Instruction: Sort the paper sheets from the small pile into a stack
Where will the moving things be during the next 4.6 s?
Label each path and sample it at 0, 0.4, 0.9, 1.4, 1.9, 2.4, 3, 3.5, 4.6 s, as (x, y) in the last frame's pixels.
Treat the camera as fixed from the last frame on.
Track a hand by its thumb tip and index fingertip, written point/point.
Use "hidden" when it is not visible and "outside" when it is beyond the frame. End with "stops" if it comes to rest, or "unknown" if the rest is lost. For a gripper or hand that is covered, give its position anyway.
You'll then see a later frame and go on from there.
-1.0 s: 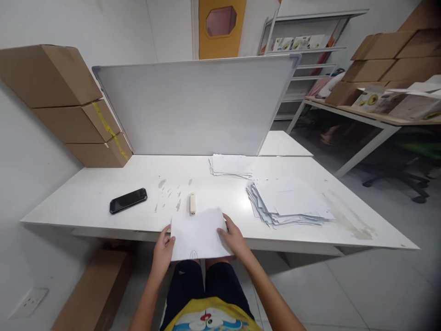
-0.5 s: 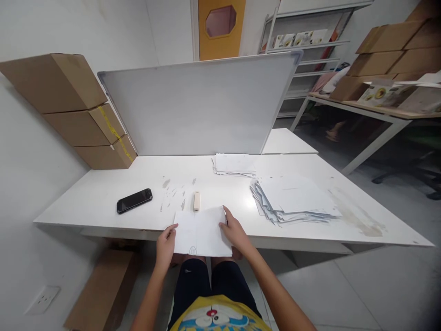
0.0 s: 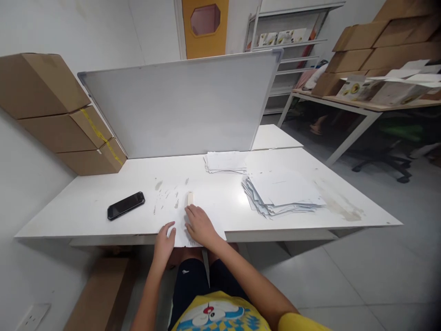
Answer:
white paper sheets with a small circled mark: (198, 228) (198, 227) (208, 243) (281, 190) stops
white paper sheets with printed text: hidden hidden hidden hidden hidden (224, 160) (224, 163) (219, 173) (233, 237)
left hand: (174, 228)/(175, 223) (173, 228)/(175, 222) (187, 248)/(187, 239) (197, 206)/(195, 197) stops
right hand: (187, 225)/(183, 211) (186, 225)/(184, 216) (211, 277)/(200, 249) (303, 202)/(296, 188) (281, 205)/(275, 190) (221, 173)/(222, 165) (224, 176)/(223, 175) (225, 183)/(221, 179) (247, 260)/(243, 244)

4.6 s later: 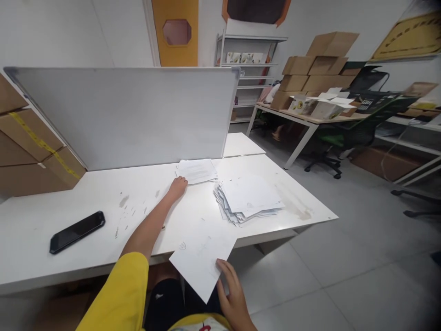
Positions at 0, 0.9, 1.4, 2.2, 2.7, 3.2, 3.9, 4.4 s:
white paper sheets with printed text: (205, 256) (206, 237) (197, 244) (199, 227) (205, 228) (201, 235) (193, 234) (182, 250)
right hand: (219, 279)/(215, 261) (238, 256)/(237, 249) (221, 251)/(220, 247) (224, 240)/(219, 231) (224, 228)/(223, 226) (224, 230)/(224, 226) (216, 230)/(214, 226) (208, 235)/(205, 233)

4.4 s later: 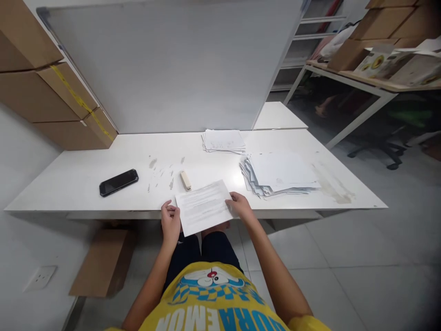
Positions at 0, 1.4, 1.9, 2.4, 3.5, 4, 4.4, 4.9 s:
white paper sheets with printed text: (204, 208) (220, 196) (248, 184) (278, 171) stops
white paper sheets with handwriting: (224, 139) (224, 139) (224, 139) (224, 139) (226, 138) (230, 141) (232, 139) (212, 151)
left hand: (177, 207)/(172, 201) (190, 190)/(185, 176) (191, 191)/(184, 176) (191, 191)/(184, 177) (190, 192)/(185, 180) (190, 192)/(186, 179) (190, 192)/(186, 179) (186, 191)/(186, 183)
right hand: (228, 199)/(225, 198) (248, 191)/(244, 187) unknown

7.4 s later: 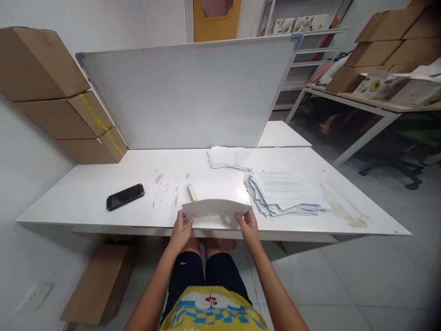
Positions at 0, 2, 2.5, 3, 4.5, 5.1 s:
white paper sheets with handwriting: (216, 211) hidden (283, 186) stops
white paper sheets with faint markings: hidden (232, 153) (230, 154) (222, 155) (214, 224) (210, 232)
left hand: (193, 217)/(190, 209) (194, 205)/(187, 187) (193, 205)/(184, 188) (191, 203)/(184, 187) (202, 228)/(202, 226) (193, 234)/(196, 232)

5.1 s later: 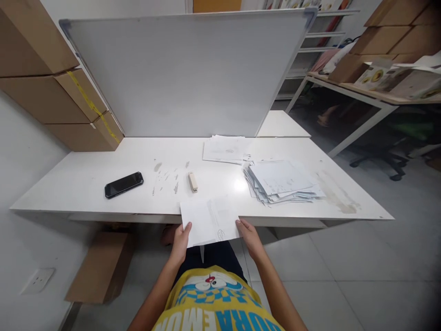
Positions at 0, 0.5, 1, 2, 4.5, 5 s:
white paper sheets with faint markings: (210, 220) (207, 192) (208, 203) (213, 204) (281, 173) (281, 173)
left hand: (192, 222)/(195, 220) (184, 200)/(184, 196) (182, 206)/(175, 198) (191, 216)/(193, 205) (195, 197)/(196, 184) (195, 196)/(195, 184)
right hand: (236, 220)/(233, 225) (230, 200)/(229, 198) (228, 200)/(224, 195) (238, 200)/(238, 188) (217, 161)/(222, 154) (218, 159)/(221, 149)

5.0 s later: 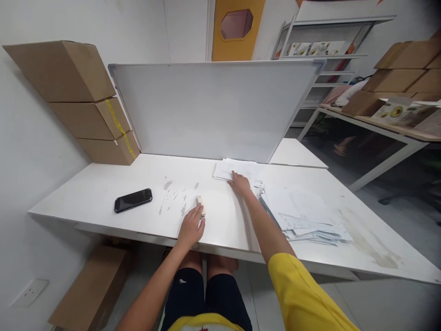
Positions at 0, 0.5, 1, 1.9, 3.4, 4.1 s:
white paper sheets with printed forms: (234, 171) (227, 178) (225, 186) (227, 181) (224, 244) (225, 236)
left hand: (203, 219)/(205, 206) (204, 219)/(205, 206) (205, 219)/(205, 205) (205, 219)/(205, 205) (210, 252)/(211, 247) (196, 244)/(195, 236)
right hand: (230, 181)/(234, 172) (237, 190)/(234, 186) (242, 196)/(236, 187) (227, 199)/(225, 195) (246, 262)/(250, 239) (249, 238)/(247, 235)

